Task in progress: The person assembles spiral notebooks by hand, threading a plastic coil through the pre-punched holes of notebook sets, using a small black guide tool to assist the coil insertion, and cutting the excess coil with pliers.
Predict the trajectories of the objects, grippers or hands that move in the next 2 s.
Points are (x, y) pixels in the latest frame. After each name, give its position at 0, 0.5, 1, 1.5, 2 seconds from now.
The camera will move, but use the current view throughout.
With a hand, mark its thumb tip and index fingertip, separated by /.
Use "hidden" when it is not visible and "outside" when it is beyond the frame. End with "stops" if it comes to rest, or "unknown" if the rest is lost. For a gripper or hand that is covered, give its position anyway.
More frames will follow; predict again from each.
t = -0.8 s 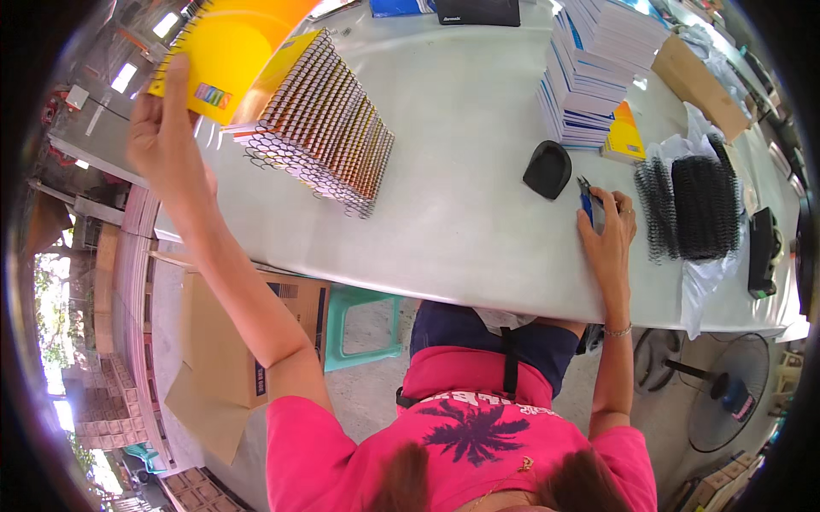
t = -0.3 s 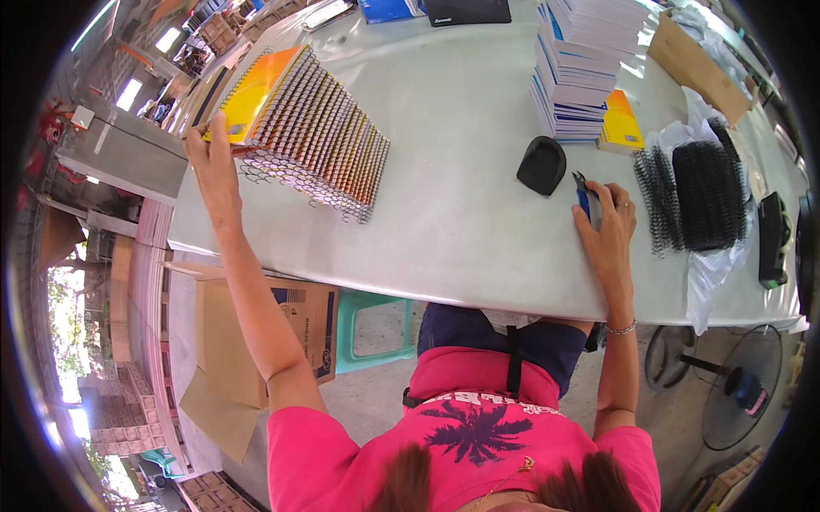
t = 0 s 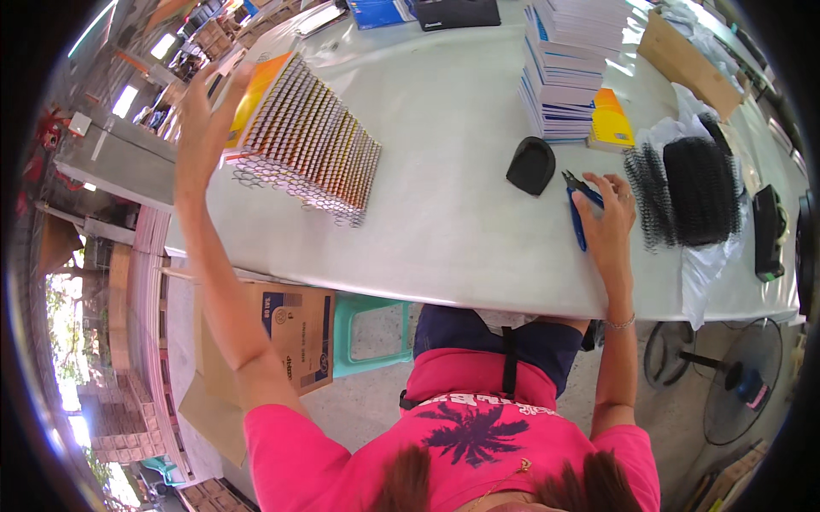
yellow-orange unbound notebook set: (611, 116) (597, 112) (637, 86) (557, 164) (483, 203)
left hand: (242, 78)/(209, 75) (290, 83)/(250, 44) (499, 134)/(491, 65) (533, 155)/(541, 140) (480, 208)/(488, 189)
right hand: (574, 197)/(585, 176) (602, 109)/(615, 106) (633, 93)/(645, 94) (653, 181)/(668, 169) (714, 207)/(721, 205)

